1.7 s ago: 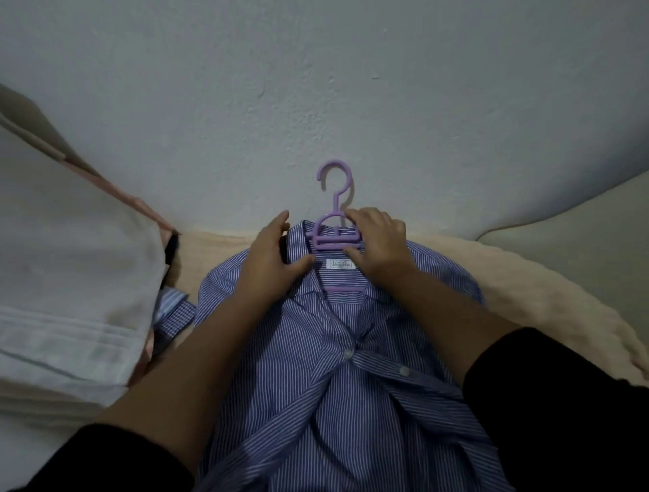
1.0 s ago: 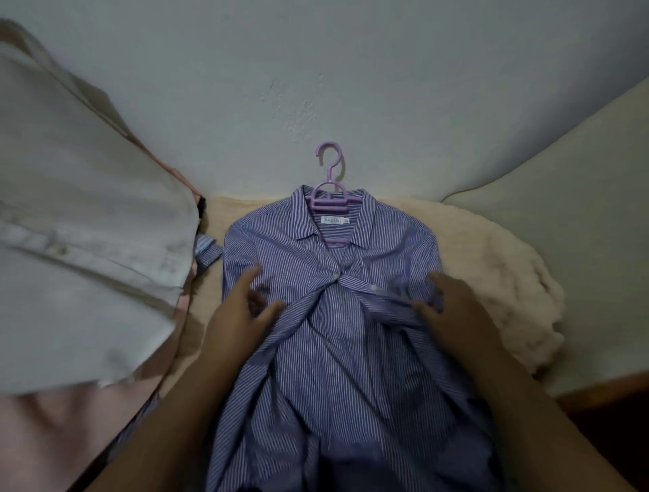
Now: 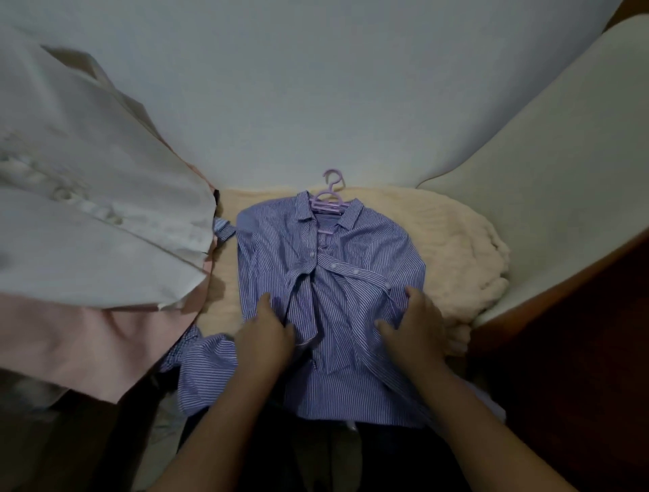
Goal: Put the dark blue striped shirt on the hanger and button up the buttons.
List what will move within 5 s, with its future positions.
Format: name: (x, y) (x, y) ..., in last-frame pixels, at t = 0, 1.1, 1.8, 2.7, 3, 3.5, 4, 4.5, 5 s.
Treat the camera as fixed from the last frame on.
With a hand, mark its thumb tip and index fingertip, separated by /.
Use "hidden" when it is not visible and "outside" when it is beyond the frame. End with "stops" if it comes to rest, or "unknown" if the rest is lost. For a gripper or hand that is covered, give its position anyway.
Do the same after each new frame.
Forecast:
dark blue striped shirt: (333, 309) (324, 297) (324, 295) (326, 304) (324, 305) (330, 307) (327, 304) stops
left hand: (289, 320)/(264, 291) (325, 291)/(311, 280) (317, 279)/(307, 274) (322, 290)/(316, 287) (320, 288)/(312, 283) (312, 320)/(304, 306) (314, 309)/(306, 298) (313, 312)/(307, 302) (315, 312)/(310, 303)
right hand: (376, 321)/(405, 289) (339, 284)/(336, 283) (324, 283)/(325, 277) (330, 288)/(326, 281) (332, 286)/(329, 278) (352, 307)/(352, 302) (325, 302)/(324, 299) (323, 312)/(326, 310) (327, 313)/(329, 309)

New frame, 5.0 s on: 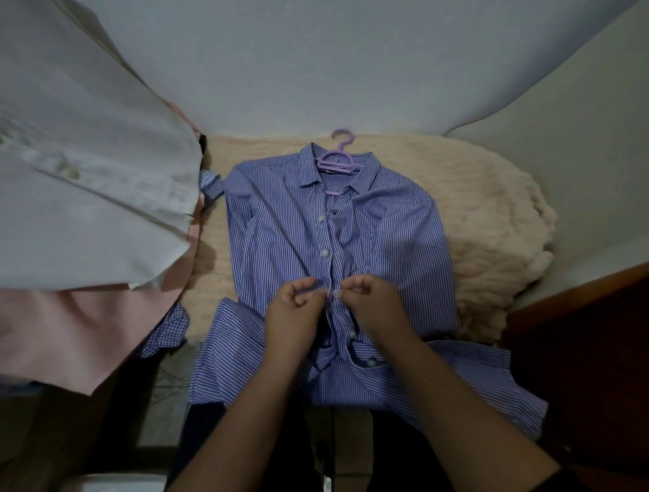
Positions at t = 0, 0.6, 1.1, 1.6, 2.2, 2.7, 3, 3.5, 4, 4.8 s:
left hand: (323, 291)/(317, 280) (340, 301)/(324, 285) (333, 296)/(322, 286) (341, 356)/(327, 325) (332, 345)/(313, 319) (342, 350)/(328, 323) (331, 347)/(320, 318) (336, 352)/(325, 319) (332, 335)/(323, 321) (333, 332)/(324, 318)
right hand: (337, 292)/(340, 287) (338, 290)/(334, 297) (339, 288)/(353, 281) (359, 336)/(359, 322) (342, 343)/(348, 329) (343, 343)/(357, 330) (344, 342)/(361, 331) (345, 336)/(368, 328) (350, 334)/(371, 331) (351, 331)/(372, 325)

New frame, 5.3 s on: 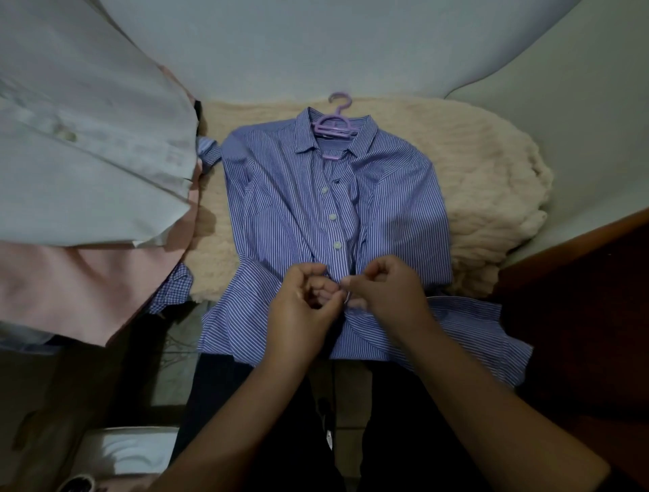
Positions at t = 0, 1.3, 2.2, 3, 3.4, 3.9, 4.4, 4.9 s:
dark blue striped shirt: (339, 241) (335, 243) (341, 225) (339, 224) (340, 221) (340, 215) stops
left hand: (342, 291)/(328, 270) (305, 257)/(306, 267) (292, 143)/(290, 146) (309, 210)/(306, 202) (328, 204)/(325, 192) (325, 199)/(315, 185) (341, 211)/(326, 189) (345, 212)/(327, 190)
right hand: (342, 280)/(364, 275) (360, 262)/(360, 228) (423, 148)/(426, 134) (372, 208)/(374, 193) (352, 204)/(355, 190) (361, 204)/(368, 180) (347, 209)/(366, 183) (353, 209)/(357, 189)

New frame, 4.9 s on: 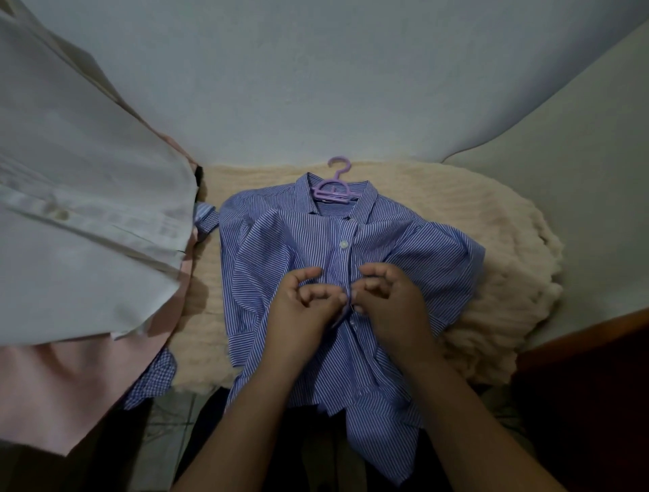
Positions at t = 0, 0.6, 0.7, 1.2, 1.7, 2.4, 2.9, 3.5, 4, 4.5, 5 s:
dark blue striped shirt: (342, 296) (341, 295) (341, 295) (339, 296) (340, 300) (340, 310) (338, 309) (336, 305) stops
left hand: (344, 296)/(325, 272) (339, 298)/(324, 285) (335, 297)/(319, 286) (332, 343)/(317, 319) (312, 319)/(287, 298) (348, 352)/(326, 325) (346, 350)/(326, 324) (354, 359)/(338, 341) (339, 355)/(328, 341) (337, 350)/(335, 345) (342, 353)/(341, 356)
right hand: (352, 290)/(357, 271) (351, 289)/(370, 289) (348, 289)/(372, 286) (358, 323)/(366, 313) (386, 317)/(394, 302) (365, 347)/(386, 324) (356, 347)/(353, 339) (358, 345)/(339, 336) (350, 350)/(340, 342) (351, 350)/(346, 336) (350, 344)/(368, 337)

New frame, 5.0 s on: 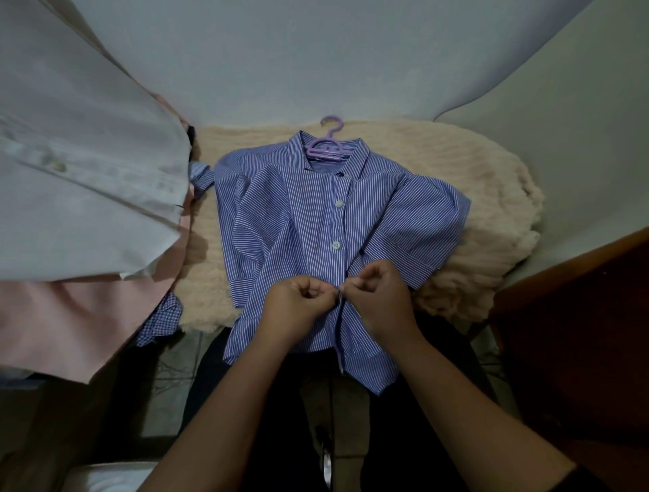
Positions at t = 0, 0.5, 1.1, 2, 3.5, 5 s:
dark blue striped shirt: (333, 246) (331, 244) (331, 237) (321, 207) hidden hidden
left hand: (336, 292)/(335, 294) (327, 288)/(331, 292) (322, 192)/(321, 190) (318, 161)/(316, 137) unknown
right hand: (343, 284)/(359, 275) (340, 284)/(360, 273) (353, 190)/(352, 187) (327, 172)/(334, 116) unknown

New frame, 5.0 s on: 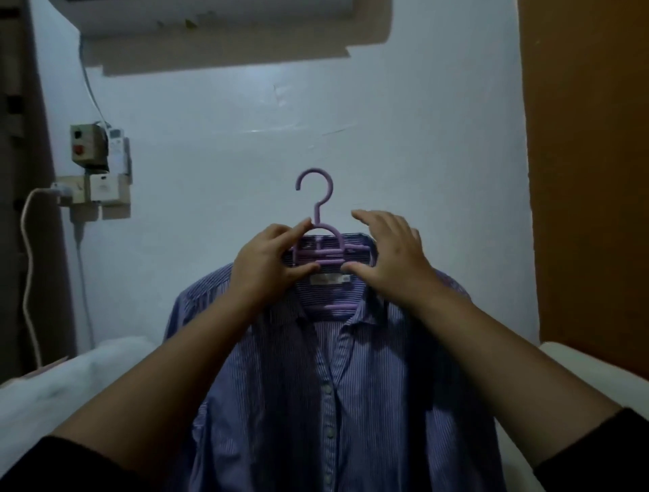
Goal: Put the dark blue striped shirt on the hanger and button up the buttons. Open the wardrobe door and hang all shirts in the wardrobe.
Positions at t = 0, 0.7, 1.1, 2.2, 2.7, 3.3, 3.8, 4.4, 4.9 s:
dark blue striped shirt: (333, 391) (325, 388) (267, 388) (18, 469) outside outside outside hidden hidden
purple plastic hanger: (319, 246) (324, 237) (283, 242) (6, 380) (6, 380) (6, 380) hidden hidden hidden
left hand: (314, 264)/(307, 217) (275, 303)/(264, 237) (204, 327)/(206, 249) outside (57, 404)/(31, 373) (229, 392)/(214, 351) (430, 427)/(410, 367) outside outside
right hand: (342, 262)/(352, 208) (332, 249)/(339, 201) (291, 253)/(297, 209) (59, 396)/(85, 358) (100, 404)/(124, 369) (259, 390)/(275, 355) (457, 430)/(477, 386) outside outside

